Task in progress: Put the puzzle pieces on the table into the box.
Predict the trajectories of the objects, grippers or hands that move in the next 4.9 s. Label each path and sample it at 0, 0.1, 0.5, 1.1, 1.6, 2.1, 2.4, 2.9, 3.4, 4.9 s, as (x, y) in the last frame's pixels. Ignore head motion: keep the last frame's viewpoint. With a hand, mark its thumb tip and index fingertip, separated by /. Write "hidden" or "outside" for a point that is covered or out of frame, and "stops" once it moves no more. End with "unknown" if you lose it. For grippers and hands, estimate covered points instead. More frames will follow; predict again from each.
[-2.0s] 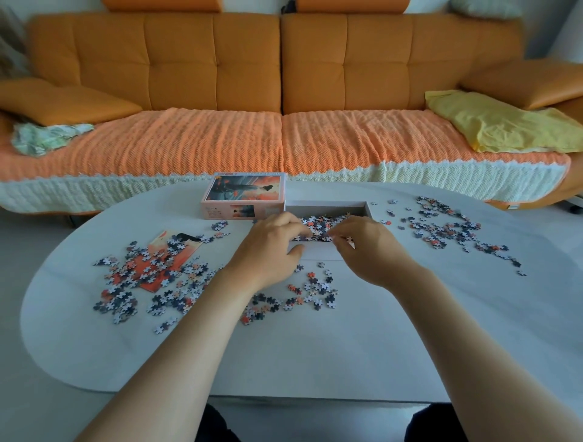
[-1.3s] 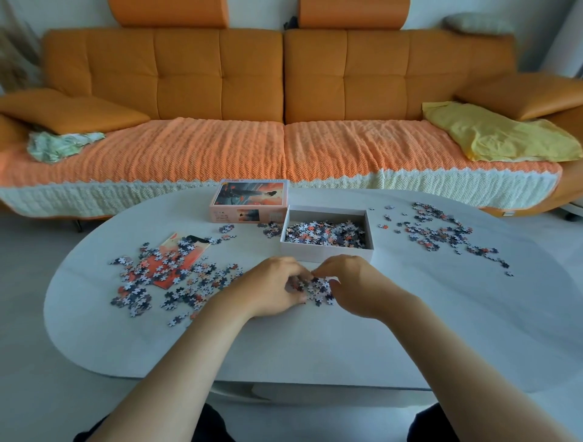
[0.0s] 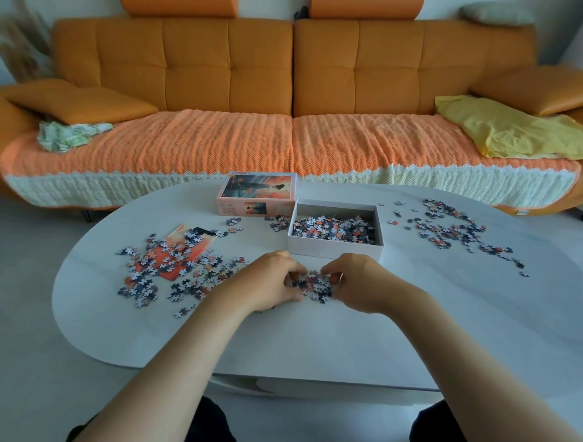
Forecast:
small cluster of puzzle pieces: (315, 286) (315, 285) (311, 281) (314, 273) (329, 223) hidden hidden hidden hidden hidden
small cluster of puzzle pieces: hidden hidden hidden hidden (311, 283) (311, 283) (311, 283) (311, 283) (311, 283) (293, 290)
left hand: (306, 292)/(310, 265) (306, 294)/(309, 267) (320, 294)/(317, 274) (310, 272)/(314, 270) (317, 218)/(322, 221) (326, 234)/(333, 223) (336, 243)/(335, 230) (332, 249)/(330, 225) (317, 279)/(317, 264) (284, 294)/(287, 262)
right hand: (339, 287)/(326, 281) (335, 288)/(324, 271) (316, 295)/(321, 287) (321, 279)/(316, 276) (344, 226)/(333, 217) (349, 234)/(363, 250) (341, 239)/(342, 253) (334, 237)/(331, 240) (329, 289)/(322, 267) (299, 309)/(303, 267)

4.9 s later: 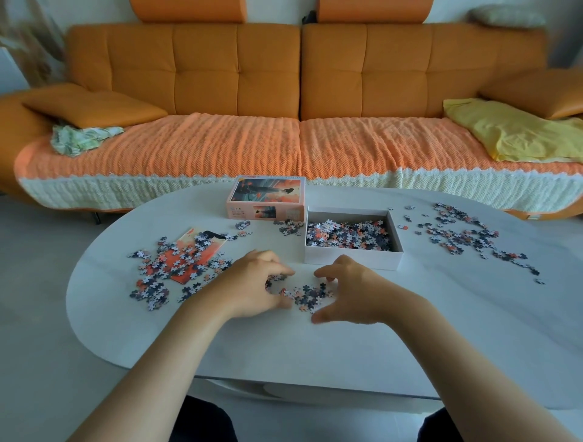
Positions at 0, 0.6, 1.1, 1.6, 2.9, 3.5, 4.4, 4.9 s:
small cluster of puzzle pieces: (303, 295) (298, 290) (300, 288) (302, 282) hidden hidden hidden hidden
pile of puzzle pieces: (208, 275) (208, 275) (208, 275) (208, 275) (261, 287) (247, 295) (229, 309) (224, 317)
left hand: (295, 299)/(297, 266) (298, 301)/(296, 263) (300, 298)/(300, 283) (300, 289)/(304, 280) (258, 284)/(246, 251) (236, 275)/(238, 247) (203, 295)/(183, 263) (204, 305)/(185, 278)
right hand: (310, 315)/(313, 271) (306, 300)/(312, 269) (300, 298)/(300, 282) (308, 288)/(306, 282) (282, 294)/(276, 262) (262, 283)/(252, 258) (209, 269)/(211, 267) (192, 283)/(185, 268)

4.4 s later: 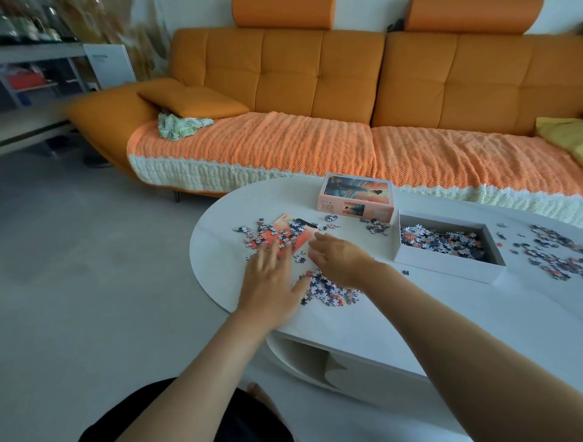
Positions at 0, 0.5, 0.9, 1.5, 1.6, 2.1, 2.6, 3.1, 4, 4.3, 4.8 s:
pile of puzzle pieces: (326, 290) (323, 296) (332, 293) (400, 302) (416, 305) (455, 309) (453, 294) (451, 270) (441, 301) (441, 301) (430, 299)
left hand: (309, 272)/(289, 242) (311, 281)/(290, 256) (351, 314)/(318, 259) (421, 321)/(394, 260) (438, 323)/(409, 262) (468, 297)/(456, 255) (444, 306)/(442, 280) (439, 275)/(444, 270) (438, 263)/(440, 260) (435, 297)/(431, 284) (424, 311)/(421, 282)
right hand: (312, 251)/(308, 251) (297, 261)/(287, 247) (336, 267)/(324, 261) (408, 291)/(394, 268) (420, 294)/(404, 269) (477, 280)/(459, 268) (448, 310)/(446, 280) (448, 280)/(448, 275) (469, 253)/(448, 252) (450, 294)/(425, 278) (453, 299)/(430, 281)

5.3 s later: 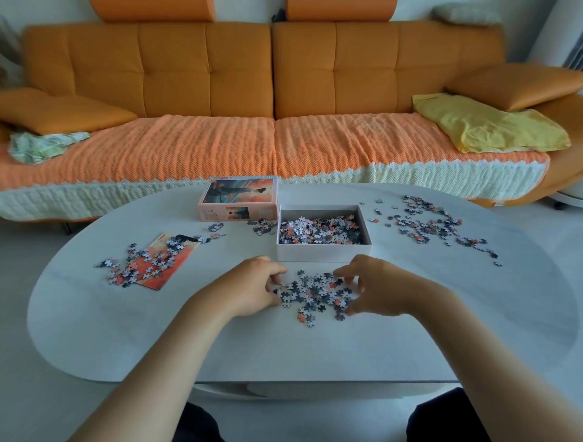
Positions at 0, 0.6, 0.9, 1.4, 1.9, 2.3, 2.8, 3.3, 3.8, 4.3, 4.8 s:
pile of puzzle pieces: (315, 293) (313, 283) (310, 275) (312, 223) (313, 289) (313, 289) (321, 292) (321, 296) (317, 289) (313, 281) (320, 222)
left hand: (283, 299)/(288, 273) (308, 289)/(316, 274) (309, 284)/(310, 269) (312, 230)/(313, 210) (306, 255)/(309, 253) (311, 312)/(311, 273) (333, 313)/(323, 268) (308, 306)/(311, 276) (318, 306)/(317, 273) (311, 290)/(313, 281) (317, 228)/(319, 221)
right hand: (342, 310)/(330, 270) (313, 300)/(309, 277) (318, 282)/(311, 276) (323, 225)/(318, 211) (330, 247)/(313, 247) (336, 282)/(310, 273) (336, 309)/(332, 279) (346, 301)/(341, 286) (315, 312)/(320, 279) (318, 296)/(315, 283) (324, 228)/(323, 222)

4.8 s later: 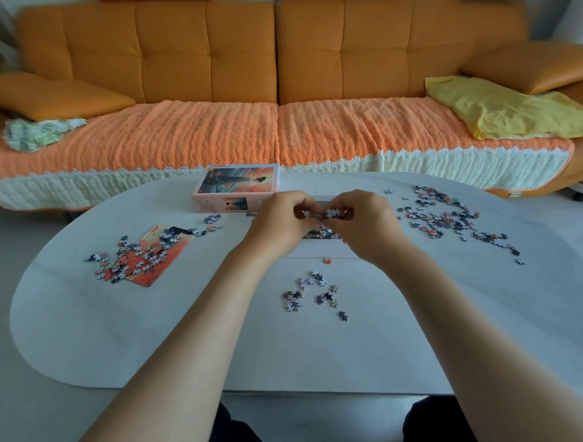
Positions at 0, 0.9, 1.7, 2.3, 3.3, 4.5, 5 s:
pile of puzzle pieces: (323, 214) (314, 291) (319, 290) (321, 289) (318, 270) (328, 288) (329, 289)
left hand: (320, 221)/(323, 213) (299, 306)/(307, 279) (299, 295)/(306, 273) (309, 300)/(310, 280) (318, 276)/(314, 268) (327, 289)/(331, 283) (326, 290)/(323, 284)
right hand: (328, 221)/(327, 215) (335, 272)/(316, 263) (328, 276)/(323, 265) (322, 314)/(327, 276) (323, 274)/(320, 273) (324, 300)/(325, 286) (338, 293)/(331, 291)

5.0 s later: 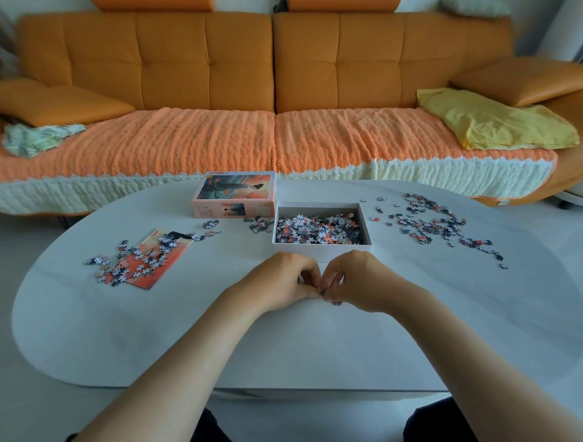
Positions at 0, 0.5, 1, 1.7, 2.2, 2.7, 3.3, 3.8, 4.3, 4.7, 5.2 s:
left hand: (320, 293)/(317, 286) (321, 289)/(325, 286) (315, 252)/(317, 252) (314, 241)/(317, 233) (315, 252)/(315, 244) (320, 250)/(327, 229) (313, 250)/(307, 221) (399, 224)/(399, 200) (412, 221)/(376, 198) (428, 201)/(410, 188) (438, 211)/(433, 200)
right hand: (331, 296)/(325, 293) (352, 279)/(335, 282) (338, 283)/(332, 281) (331, 250)/(325, 247) (337, 303)/(337, 301) (333, 244)/(325, 245) (312, 248)/(312, 225) (415, 232)/(409, 218) (446, 243)/(464, 217) (437, 222)/(447, 195) (438, 225)/(437, 200)

